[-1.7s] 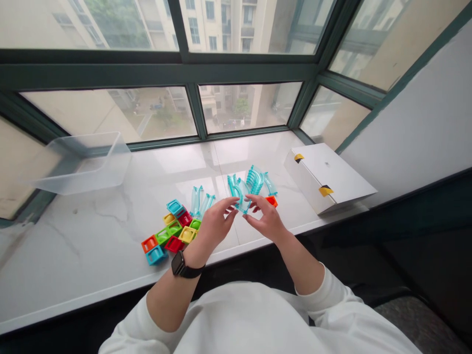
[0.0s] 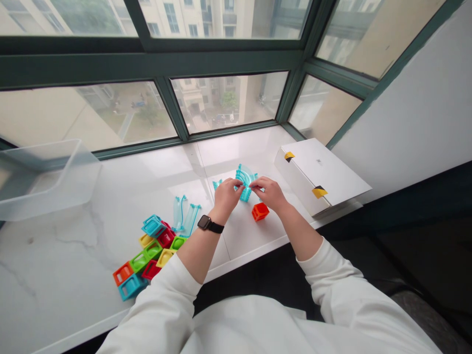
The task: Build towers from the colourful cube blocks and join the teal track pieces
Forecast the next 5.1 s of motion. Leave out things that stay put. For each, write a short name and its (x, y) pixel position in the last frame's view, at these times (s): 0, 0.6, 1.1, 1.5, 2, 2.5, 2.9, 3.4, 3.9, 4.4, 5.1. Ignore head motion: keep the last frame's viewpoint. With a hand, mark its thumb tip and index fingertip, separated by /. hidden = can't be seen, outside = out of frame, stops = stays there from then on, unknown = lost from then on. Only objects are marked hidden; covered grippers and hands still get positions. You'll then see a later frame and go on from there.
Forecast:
long teal track piece: (191, 218) (191, 218) (191, 218) (191, 218) (191, 218) (191, 218) (191, 218) (193, 217) (194, 215) (182, 225) (181, 248)
left hand: (243, 186)/(244, 186) (243, 187)/(244, 186) (242, 187)/(243, 186) (242, 188)/(244, 186) (242, 188)/(243, 186) (214, 211)/(217, 209) (183, 246)/(184, 240) (187, 250)/(185, 244) (182, 244)/(179, 234) (195, 244)/(195, 241) (173, 228)/(181, 242)
right hand: (253, 188)/(249, 188) (252, 188)/(247, 188) (252, 190)/(247, 187) (253, 190)/(247, 183) (253, 191)/(247, 183) (252, 196)/(246, 190) (204, 232)/(198, 228) (197, 224)/(192, 226) (202, 232)/(194, 227) (201, 253)/(190, 235) (207, 261)/(186, 253)

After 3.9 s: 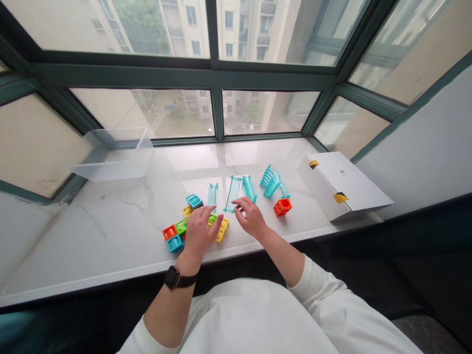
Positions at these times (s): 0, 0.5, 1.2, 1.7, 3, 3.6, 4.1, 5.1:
long teal track piece: (234, 194) (229, 197) (228, 212) (232, 208) (250, 183) stops
left hand: (222, 215)/(218, 208) (233, 216)/(232, 214) (222, 198)/(223, 212) (222, 195)/(228, 207) (249, 196)/(250, 195) stops
right hand: (237, 210)/(231, 204) (239, 221)/(236, 204) (243, 228)/(233, 215) (245, 227)/(235, 222) (258, 195)/(252, 193) stops

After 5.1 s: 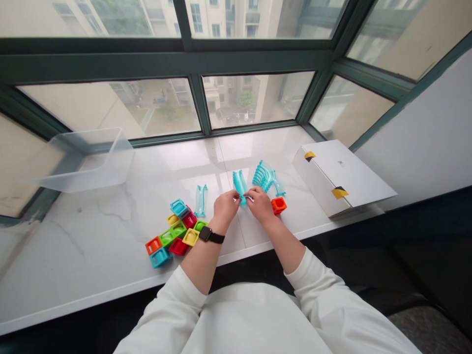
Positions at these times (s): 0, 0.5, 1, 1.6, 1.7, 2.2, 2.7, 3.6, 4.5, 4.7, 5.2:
long teal track piece: (201, 201) (201, 201) (199, 199) (199, 193) (202, 191) (219, 204) (219, 204) (227, 223) (272, 232) (278, 225) (300, 205)
left hand: (239, 200)/(240, 198) (214, 214)/(211, 211) (208, 234)/(205, 227) (209, 234)/(205, 228) (209, 233)/(205, 227) (217, 225)/(217, 217) (235, 223)/(232, 216) (209, 201)/(217, 221) (252, 240)/(250, 246) (253, 217)/(254, 220) (265, 209)/(265, 204)
right hand: (248, 198)/(243, 196) (234, 212)/(228, 208) (201, 208)/(197, 209) (207, 208)/(204, 208) (210, 209)/(207, 210) (231, 228)/(227, 230) (240, 230)/(235, 220) (249, 231)/(240, 225) (293, 201)/(280, 204) (298, 217)/(293, 215) (308, 222)/(307, 220)

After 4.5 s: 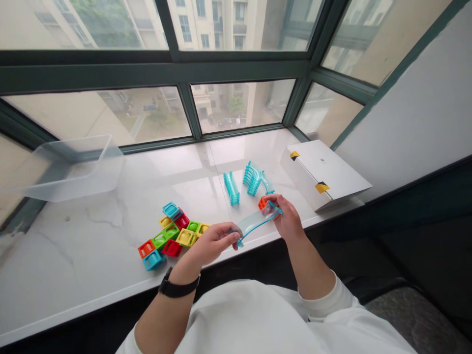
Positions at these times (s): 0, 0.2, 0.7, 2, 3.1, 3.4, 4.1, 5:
long teal track piece: (257, 223) (262, 217) (284, 199) (267, 180) stops
left hand: (241, 233)/(240, 240) (241, 211)/(243, 215) (252, 205)/(253, 201) (249, 230)/(254, 227) (250, 230)/(255, 227) (251, 231)/(255, 228) (200, 247)/(202, 242) (188, 244)/(183, 225)
right hand: (277, 195)/(266, 199) (282, 209)/(278, 209) (293, 215)/(293, 213) (273, 189)/(272, 190) (275, 188)/(274, 188) (280, 187)/(278, 186) (253, 224)/(249, 217) (204, 249)/(206, 227)

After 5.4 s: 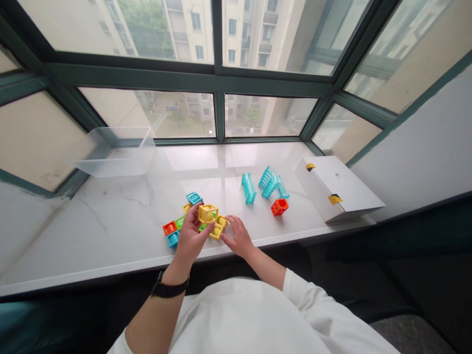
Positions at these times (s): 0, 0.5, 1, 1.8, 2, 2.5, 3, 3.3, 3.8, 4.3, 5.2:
yellow cube block: (208, 214) (218, 212) (236, 212) (247, 215) (251, 213) (253, 214) (253, 211) stops
left hand: (214, 221)/(202, 203) (225, 221)/(212, 204) (234, 221)/(232, 204) (229, 225)/(228, 212) (224, 224)/(225, 215) (223, 225)/(225, 219) (223, 226)/(224, 219) (223, 226)/(224, 219) (223, 226)/(222, 214) stops
right hand: (222, 234)/(226, 217) (223, 226)/(226, 206) (234, 222)/(238, 201) (248, 222)/(250, 207) (252, 220)/(253, 207) (256, 221)/(257, 209) (257, 218)/(256, 207) (257, 217)/(255, 206) (259, 218)/(257, 205) (226, 226)/(218, 224) (230, 227)/(226, 225)

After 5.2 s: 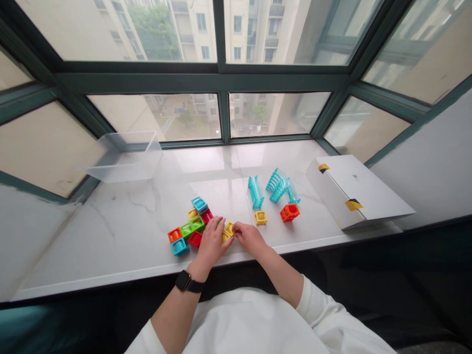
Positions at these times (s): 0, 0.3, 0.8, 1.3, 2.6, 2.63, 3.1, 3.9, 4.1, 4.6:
yellow cube block: (229, 228) (232, 225) (234, 219) (231, 218) (231, 217) (232, 217) (245, 218) (272, 213) (267, 213) (263, 213)
left hand: (230, 236)/(228, 220) (230, 235)/(229, 221) (231, 233)/(228, 222) (227, 224)/(226, 215) (223, 217)/(230, 214) (224, 217)/(231, 214) (239, 221)/(237, 213) (262, 223)/(258, 209) stops
right hand: (237, 234)/(233, 233) (236, 234)/(237, 230) (236, 226)/(240, 226) (238, 223)/(238, 223) (242, 229)/(242, 215) (242, 230)/(242, 216) (252, 224)/(252, 224) (276, 220)/(276, 221) (272, 219)/(272, 220) (268, 218)/(268, 219)

